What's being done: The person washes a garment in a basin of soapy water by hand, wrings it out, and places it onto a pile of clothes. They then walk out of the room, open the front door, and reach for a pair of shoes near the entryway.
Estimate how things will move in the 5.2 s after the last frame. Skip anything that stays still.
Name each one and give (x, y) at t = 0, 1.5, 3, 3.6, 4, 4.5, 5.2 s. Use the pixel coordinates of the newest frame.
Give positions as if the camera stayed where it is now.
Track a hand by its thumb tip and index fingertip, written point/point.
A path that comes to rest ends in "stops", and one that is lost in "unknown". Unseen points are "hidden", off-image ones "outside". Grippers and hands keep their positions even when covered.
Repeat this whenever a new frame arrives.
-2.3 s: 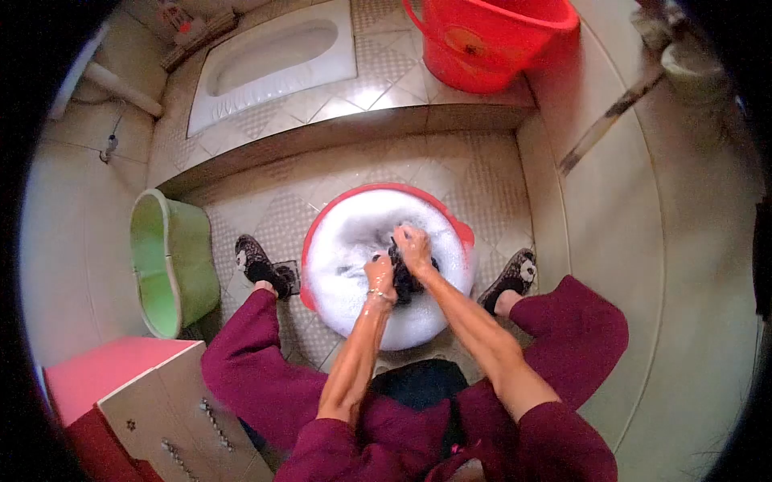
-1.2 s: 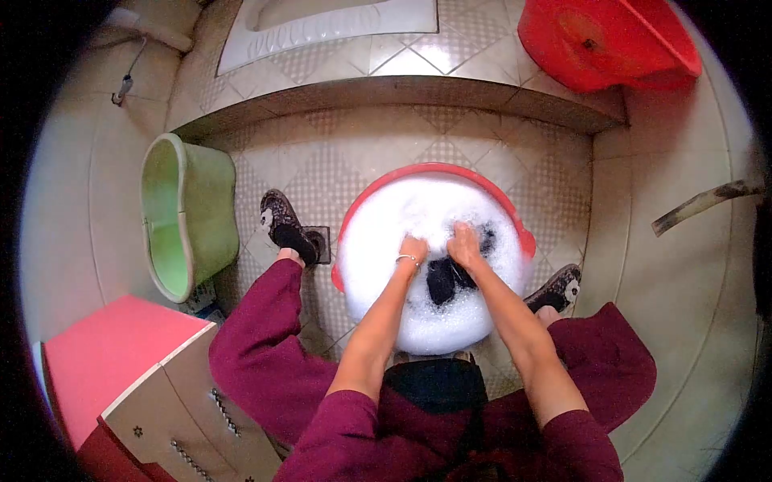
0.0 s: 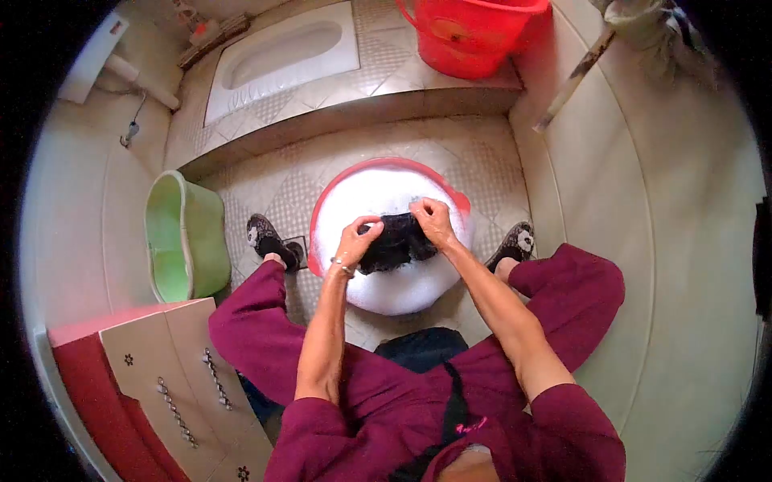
black wet garment: (393, 242) (393, 232) (398, 227) (392, 235) (409, 222) (413, 223) (389, 221)
left hand: (382, 229)/(379, 220) (351, 238)/(350, 248) (385, 212)/(392, 214) (373, 205)/(384, 212) (391, 210)/(398, 209) (411, 226)/(404, 208) (367, 204)/(374, 212)
right hand: (413, 206)/(419, 214) (430, 200)/(422, 197) (387, 217)/(392, 222) (397, 214)/(394, 204) (381, 218)/(386, 222) (392, 203)/(395, 188) (374, 231)/(375, 224)

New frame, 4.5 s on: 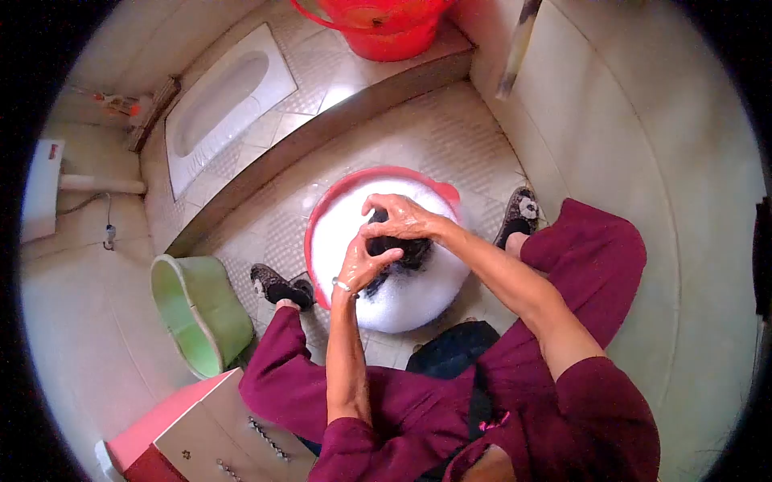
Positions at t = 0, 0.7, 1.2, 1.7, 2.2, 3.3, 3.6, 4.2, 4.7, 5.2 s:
black wet garment: (398, 245) (375, 246) (401, 261) (383, 236) (382, 236) (377, 257) (397, 260) (399, 254) (408, 265) (412, 274)
left hand: (396, 249)/(385, 229) (349, 233)/(359, 237) (374, 231)/(385, 229) (361, 218)/(351, 223) (367, 216)/(372, 214) (340, 240)/(354, 242) (367, 243)/(379, 239) (356, 254)/(367, 263) (378, 247)/(390, 245) (385, 254)/(394, 250)
right hand: (368, 234)/(368, 213) (360, 267)/(359, 259) (371, 230)/(379, 228) (380, 211)/(381, 192) (368, 218)/(361, 199) (369, 250)/(371, 243) (376, 233)/(377, 234) (370, 255)/(365, 251) (392, 218)/(389, 216) (389, 229)/(386, 227)

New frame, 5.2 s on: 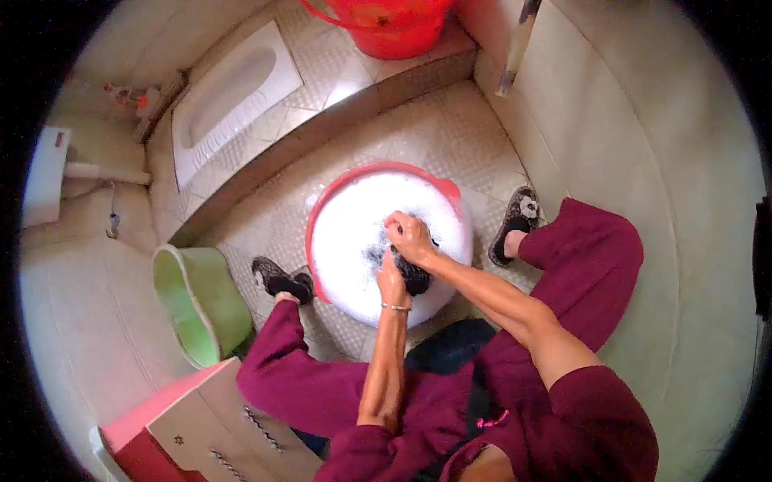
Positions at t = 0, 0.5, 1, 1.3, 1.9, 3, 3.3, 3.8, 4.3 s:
black wet garment: (410, 268) (406, 273) (398, 264) (385, 243) (368, 255) (380, 238) (392, 255) (388, 255) (401, 260)
left hand: (384, 247)/(394, 244) (411, 298)/(411, 299) (396, 299)/(376, 271) (420, 292)/(405, 269) (340, 257)/(363, 243) (342, 253)/(349, 253) (372, 226)/(359, 230) (348, 219)/(363, 224) (363, 229)/(375, 219)
right hand: (389, 222)/(386, 221) (398, 249)/(400, 236) (393, 228)/(390, 224) (375, 221)/(366, 215) (380, 315)/(350, 294) (398, 196)/(392, 184) (391, 223)/(385, 211) (388, 223)/(385, 219) (373, 215)/(378, 217)

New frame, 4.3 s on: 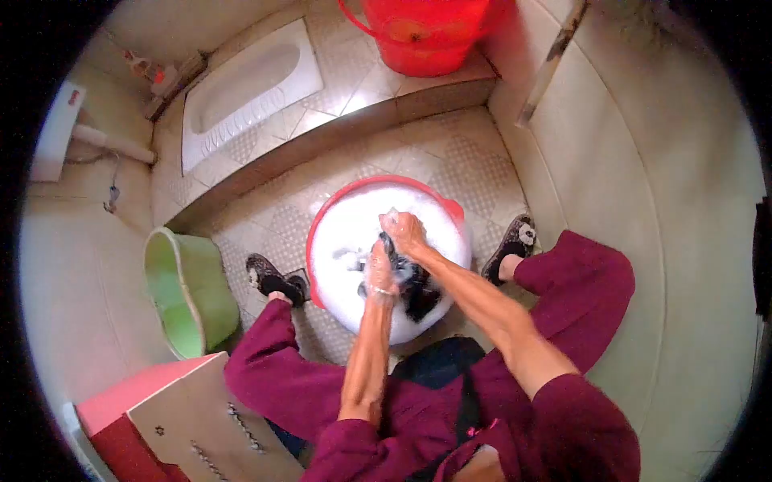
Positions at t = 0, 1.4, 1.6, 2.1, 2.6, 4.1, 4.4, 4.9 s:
black wet garment: (404, 272) (392, 250) (383, 265) (378, 271) (399, 284) (331, 244) (286, 253) (376, 262)
left hand: (372, 238)/(384, 230) (390, 276)/(387, 269) (350, 249)/(368, 244) (376, 254)/(380, 257) (384, 260)/(387, 258) (346, 244)/(334, 220) (233, 275)/(244, 218) (326, 268)/(343, 251)
right hand: (381, 226)/(385, 229) (393, 214)/(394, 205) (381, 241)/(380, 235) (372, 250)/(374, 255) (376, 252)/(385, 258) (368, 207)/(359, 189) (365, 294)/(358, 284) (396, 243)/(397, 233)

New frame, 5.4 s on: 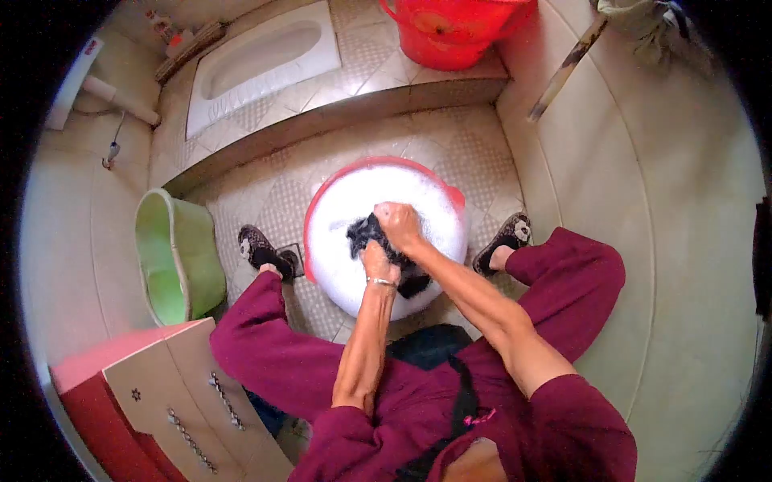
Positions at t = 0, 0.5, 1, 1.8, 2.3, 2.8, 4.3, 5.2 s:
black wet garment: (380, 241) (400, 228) (383, 223) (404, 260) (386, 206) (395, 237) (357, 236) (376, 208)
left hand: (373, 224)/(378, 219) (364, 234)/(371, 230) (374, 226)/(363, 207) (381, 231)/(375, 223) (367, 185)/(384, 186) (395, 217)/(399, 219) (306, 255)/(309, 223) (341, 204)/(346, 206)
right hand: (372, 219)/(378, 223) (409, 189)/(415, 197) (368, 199)/(360, 193) (401, 224)/(399, 215) (362, 214)/(372, 212) (394, 205)/(398, 213) (418, 211)/(417, 207) (407, 190)/(412, 188)

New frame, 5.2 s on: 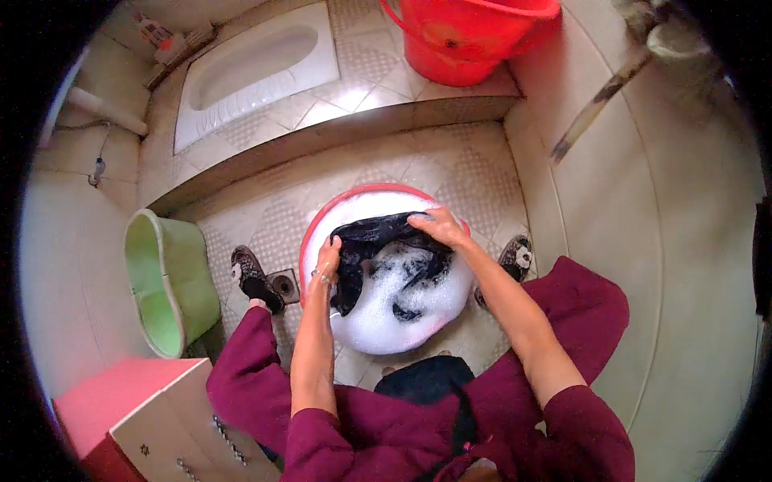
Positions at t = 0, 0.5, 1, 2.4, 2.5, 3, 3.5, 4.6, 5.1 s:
black wet garment: (376, 241) (400, 281) (388, 249) (397, 281) (395, 284) (405, 291) (395, 291) (401, 303) (406, 298)
left hand: (338, 235)/(343, 235) (375, 252)/(373, 251) (367, 230)/(384, 226) (388, 265)/(395, 260) (389, 265)/(393, 260) (377, 266)/(391, 268) (388, 272)/(394, 271) (384, 286)/(395, 284) (408, 305)/(398, 280)
right hand: (411, 225)/(414, 221) (402, 250)/(404, 249) (367, 272)/(364, 265) (399, 264)/(403, 265) (394, 274)/(398, 273) (395, 283)/(396, 275) (379, 297)/(385, 292) (388, 286)/(394, 284) (395, 261)/(400, 266)

